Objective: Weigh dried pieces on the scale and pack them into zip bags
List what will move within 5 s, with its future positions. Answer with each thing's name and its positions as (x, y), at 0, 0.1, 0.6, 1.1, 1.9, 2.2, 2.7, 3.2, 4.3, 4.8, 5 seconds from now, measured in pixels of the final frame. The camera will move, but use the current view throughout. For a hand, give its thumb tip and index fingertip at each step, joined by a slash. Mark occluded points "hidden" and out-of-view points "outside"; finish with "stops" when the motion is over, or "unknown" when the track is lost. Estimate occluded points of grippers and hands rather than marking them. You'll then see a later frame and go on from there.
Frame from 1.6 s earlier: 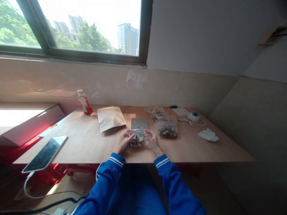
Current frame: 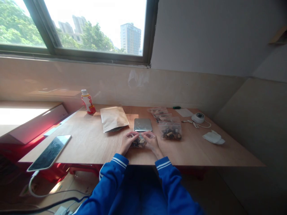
clear zip bag of dried pieces: (139, 140) (139, 140) (139, 140) (139, 138) (142, 137) (170, 135) (169, 136) (166, 132) stops
brown paper pouch with red label: (114, 119) (114, 119) (114, 119) (114, 119) (114, 119) (114, 119) (114, 119) (114, 119) (114, 121) (115, 133) (115, 123)
left hand: (139, 135)/(139, 134) (139, 134)/(139, 134) (138, 134)/(139, 134) (134, 130)/(137, 132) (121, 129)/(135, 133) (122, 129)/(134, 133) (120, 129)/(131, 134) (122, 129)/(132, 135) (103, 106)/(102, 107) (97, 101)/(97, 102) (94, 101)/(94, 103)
right hand: (142, 135)/(142, 135) (141, 134)/(142, 135) (140, 133)/(140, 134) (146, 129)/(140, 133) (159, 123)/(149, 131) (176, 120)/(172, 127) (173, 134)/(175, 128) (170, 130)/(168, 125) stops

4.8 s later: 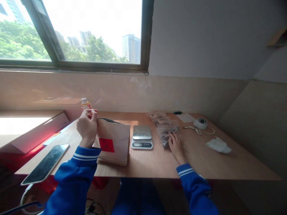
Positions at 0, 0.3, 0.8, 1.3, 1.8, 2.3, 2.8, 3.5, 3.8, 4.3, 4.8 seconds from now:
clear zip bag of dried pieces: (167, 141) (167, 141) (168, 142) (164, 143) (114, 154) (115, 153) (119, 155) (117, 153) (117, 148) (115, 148) (115, 150)
brown paper pouch with red label: (112, 142) (113, 131) stops
left hand: (94, 111)/(94, 111) (91, 110)/(92, 112) (103, 131)/(98, 129) (120, 149)/(119, 143) (105, 162)/(109, 161) (111, 145)/(116, 150) (115, 150)/(117, 157) (115, 157)/(119, 164) (121, 156)/(122, 151) (122, 151)/(122, 145) (122, 150)/(121, 145)
right hand: (170, 138)/(168, 133) (170, 138)/(168, 133) (173, 138)/(171, 134) (166, 137)/(167, 140) (115, 145)/(116, 145) (113, 149)/(112, 145) (123, 138)/(121, 139) (121, 137)/(121, 139) (121, 132)/(119, 135) (120, 141)/(112, 143) (118, 151)/(113, 149)

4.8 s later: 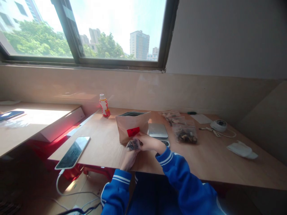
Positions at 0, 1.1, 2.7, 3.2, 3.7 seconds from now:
right hand: (138, 146)/(133, 144) (135, 112)/(133, 113) unknown

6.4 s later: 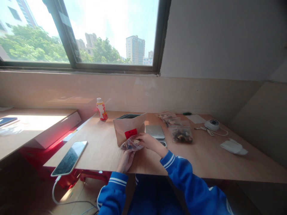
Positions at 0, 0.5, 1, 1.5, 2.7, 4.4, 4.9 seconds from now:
pale dried slice: (136, 142) (138, 135) (132, 112) hidden hidden hidden hidden
left hand: (135, 148)/(133, 142) (136, 149)/(134, 142) (135, 148)/(133, 143) (136, 148)/(133, 142) (134, 147)/(134, 143) (138, 149)/(136, 142) (128, 146)/(131, 142)
right hand: (139, 142)/(133, 140) (139, 136)/(137, 135) (133, 112)/(131, 111) (139, 116)/(134, 111) (140, 147)/(136, 146) unknown

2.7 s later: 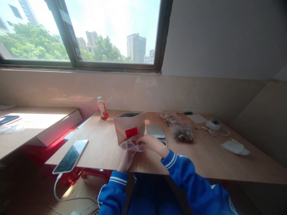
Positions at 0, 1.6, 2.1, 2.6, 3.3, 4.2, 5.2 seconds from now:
clear zip bag of dried pieces: (131, 145) (131, 146) (134, 143) (133, 144) (132, 147) (133, 147) (146, 153)
left hand: (135, 146)/(135, 142) (138, 148)/(136, 141) (128, 145)/(131, 141) (131, 142)/(133, 142) (123, 149)/(124, 144) (123, 149)/(125, 145) (126, 146)/(131, 150)

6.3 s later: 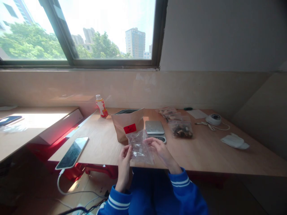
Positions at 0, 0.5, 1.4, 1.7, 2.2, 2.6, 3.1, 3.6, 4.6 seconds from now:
clear zip bag of dried pieces: (140, 148) (139, 152) (109, 151) (106, 152) (106, 149) (105, 145) stops
clear zip bag of dried pieces: (182, 130) (182, 130) (182, 130) (182, 130) (182, 130) (184, 130) (140, 143) (131, 151) (132, 145)
left hand: (132, 147)/(133, 147) (133, 150)/(133, 147) (100, 143)/(101, 146) (97, 145)/(94, 141) (106, 152)/(108, 147) (109, 137)/(107, 133) (146, 150)/(148, 149) (131, 146)/(134, 146) (137, 150)/(133, 140)
right hand: (149, 141)/(145, 142) (134, 149)/(135, 146) (129, 112)/(128, 109) (128, 112)/(129, 112) (162, 115)/(158, 115) (182, 125)/(182, 125) (144, 133)/(140, 135) (131, 147)/(130, 148) (132, 129)/(130, 121)

